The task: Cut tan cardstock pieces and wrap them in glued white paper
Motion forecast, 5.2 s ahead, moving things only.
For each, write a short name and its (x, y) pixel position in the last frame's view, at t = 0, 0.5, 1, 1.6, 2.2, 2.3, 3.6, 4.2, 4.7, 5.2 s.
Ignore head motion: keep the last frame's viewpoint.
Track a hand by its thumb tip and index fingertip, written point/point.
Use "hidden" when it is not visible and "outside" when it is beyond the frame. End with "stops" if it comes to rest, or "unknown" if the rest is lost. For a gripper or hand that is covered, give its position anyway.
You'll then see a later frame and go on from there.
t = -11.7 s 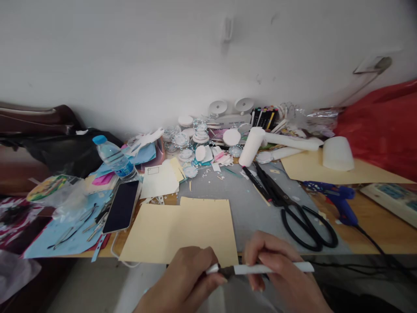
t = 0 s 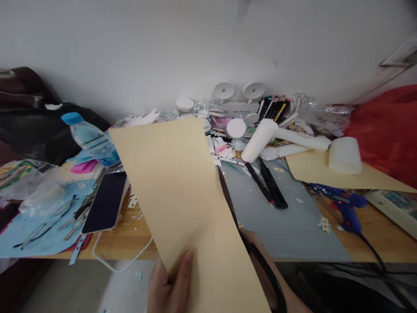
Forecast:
large black scissors: hidden hidden (245, 207) (264, 210) (264, 209) (262, 209) (248, 166) (240, 169) (232, 189) (233, 193)
large tan cardstock sheet: (186, 213) (193, 199) (154, 185) (147, 125) stops
tan cardstock strip: hidden (213, 168) (213, 168) (213, 168) (213, 168) (218, 171) (220, 192) (201, 160) (212, 175) (212, 178)
left hand: (190, 249)/(188, 251) (191, 210)/(186, 212) (157, 191)/(149, 194) (167, 130)/(176, 142) (201, 153)/(201, 156) (207, 159)/(207, 157) (211, 184)/(213, 195) (190, 166)/(195, 172) (200, 175)/(204, 186) (202, 175)/(206, 183)

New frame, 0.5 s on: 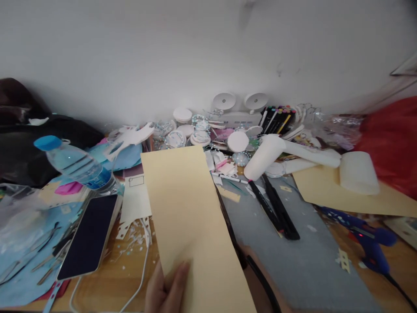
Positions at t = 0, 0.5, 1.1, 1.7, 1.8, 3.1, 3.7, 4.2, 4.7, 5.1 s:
large black scissors: hidden (253, 245) (276, 251) (275, 248) (274, 248) (255, 195) (246, 198) (238, 225) (238, 229) (238, 229)
large tan cardstock sheet: (192, 230) (147, 212) (141, 141) stops
tan cardstock strip: (229, 194) (229, 194) (229, 194) (229, 194) (231, 194) (221, 218) (195, 185) (207, 198) (206, 202) (205, 204)
left hand: (189, 258)/(184, 252) (147, 232)/(140, 230) (163, 151)/(172, 164) (201, 173)/(201, 175) (207, 180)/(207, 177) (212, 218)/(215, 230) (188, 195)/(194, 202) (200, 209)/(204, 223) (202, 209)/(207, 218) (202, 209)/(207, 219)

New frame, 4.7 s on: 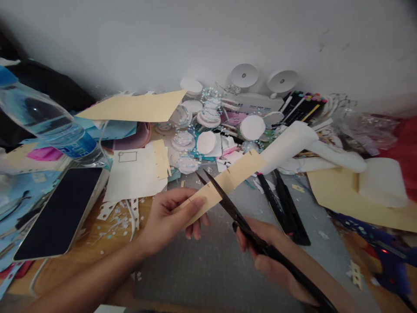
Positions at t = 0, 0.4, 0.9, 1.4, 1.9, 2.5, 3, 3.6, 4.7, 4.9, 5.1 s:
large black scissors: (246, 228) (245, 228) (246, 227) (246, 228) (243, 231) (243, 229) (241, 230) (256, 210) (246, 239) stops
tan cardstock strip: (214, 190) (213, 192) (210, 194) (199, 204) (199, 201) (204, 209) (205, 209) (192, 194) (205, 210) (209, 219) (212, 219)
short tan cardstock piece: hidden hidden hidden (179, 173) (179, 173) (179, 173) (179, 173) (179, 173) (179, 173) (197, 168) (217, 184)
left hand: (204, 198)/(210, 210) (205, 198)/(209, 212) (206, 196)/(207, 216) (206, 195)/(208, 213) (205, 193)/(204, 213) (211, 202)/(208, 222) (211, 204)/(208, 225) (192, 188)/(199, 189) (210, 215)/(202, 219) (213, 227)/(204, 230) (216, 226)/(209, 229)
right hand: (248, 260)/(245, 253) (242, 249)/(249, 252) (236, 243)/(255, 251) (233, 249)/(255, 252) (237, 254)/(249, 255) (249, 253)/(245, 252) (236, 242)/(249, 255) (246, 218)/(259, 222) (186, 183)/(191, 185) (205, 175)/(207, 176) (234, 181)/(231, 179)

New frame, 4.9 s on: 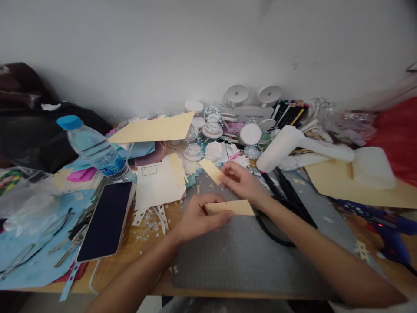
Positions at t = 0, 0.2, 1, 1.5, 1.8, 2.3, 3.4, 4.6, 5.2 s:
tan cardstock strip: (230, 208) (231, 208) (234, 207) (239, 211) (237, 209) (233, 206) (238, 218) (240, 205) (239, 205)
short tan cardstock piece: (212, 171) (231, 182) (234, 201) (240, 206) (238, 205) (234, 201) (234, 204) (241, 201) (240, 201)
white disc ornament with blue beads: (202, 171) (202, 171) (202, 171) (218, 189) (230, 163) (269, 162) stops
left hand: (234, 213)/(227, 218) (236, 213)/(230, 218) (237, 209)/(235, 216) (236, 208)/(230, 225) (234, 208)/(227, 226) (234, 206)/(227, 220) (242, 213)/(241, 220) (239, 202)/(239, 205) (235, 200)/(240, 207)
right hand: (219, 177)/(221, 177) (245, 177)/(241, 177) (247, 201)/(245, 197) (227, 186)/(219, 181) (238, 156)/(236, 158) (248, 204)/(249, 199) (245, 201)/(246, 204) (254, 198)/(261, 207) (253, 200)/(258, 207)

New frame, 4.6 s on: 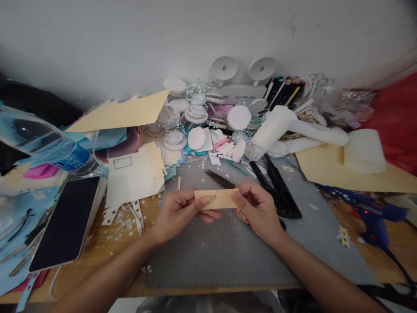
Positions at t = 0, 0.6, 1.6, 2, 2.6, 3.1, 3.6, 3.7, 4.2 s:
tan cardstock strip: (218, 202) (216, 201) (217, 203) (217, 203) (217, 203) (218, 204) (220, 203) (223, 204) (223, 212)
short tan cardstock piece: (218, 197) (216, 198) (217, 200) (217, 200) (217, 201) (218, 201) (220, 201) (223, 201) (223, 210)
left hand: (214, 199)/(217, 200) (211, 197)/(217, 204) (212, 200)/(216, 207) (209, 197)/(215, 208) (209, 198)/(216, 210) (212, 198)/(215, 209) (208, 196)/(213, 212) (205, 199)/(210, 213) (206, 220)/(215, 198)
right hand: (232, 193)/(241, 202) (230, 196)/(238, 202) (230, 198)/(240, 205) (231, 198)/(241, 206) (233, 198)/(242, 206) (233, 200)/(244, 207) (236, 198)/(247, 206) (239, 197)/(248, 204) (240, 201)/(246, 206)

